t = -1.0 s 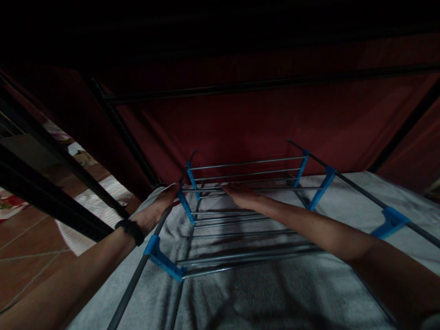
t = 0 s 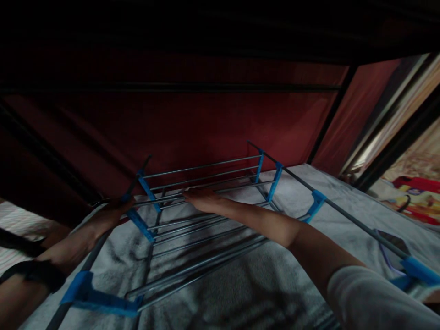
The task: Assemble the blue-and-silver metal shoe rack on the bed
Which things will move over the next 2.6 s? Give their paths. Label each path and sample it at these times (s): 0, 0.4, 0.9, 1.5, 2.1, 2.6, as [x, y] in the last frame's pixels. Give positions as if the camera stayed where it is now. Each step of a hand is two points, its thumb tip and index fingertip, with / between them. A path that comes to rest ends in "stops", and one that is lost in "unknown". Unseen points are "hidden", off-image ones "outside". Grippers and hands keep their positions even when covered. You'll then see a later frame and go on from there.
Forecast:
left hand: [136, 200]/[136, 198] [142, 208]/[134, 203] stops
right hand: [186, 201]/[183, 198] [188, 206]/[181, 202] [191, 210]/[188, 210] stops

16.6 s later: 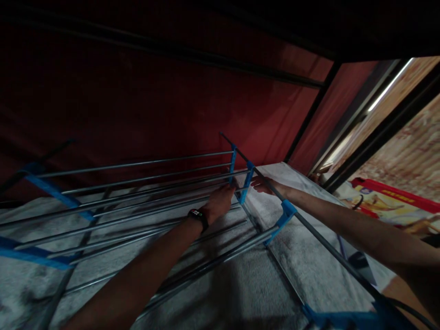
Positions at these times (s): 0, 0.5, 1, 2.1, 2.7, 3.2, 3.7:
left hand: [227, 198]/[235, 191] [240, 193]/[247, 190] [248, 189]/[244, 187] [247, 188]/[244, 190] stops
right hand: [253, 189]/[250, 183] [243, 186]/[245, 185] stops

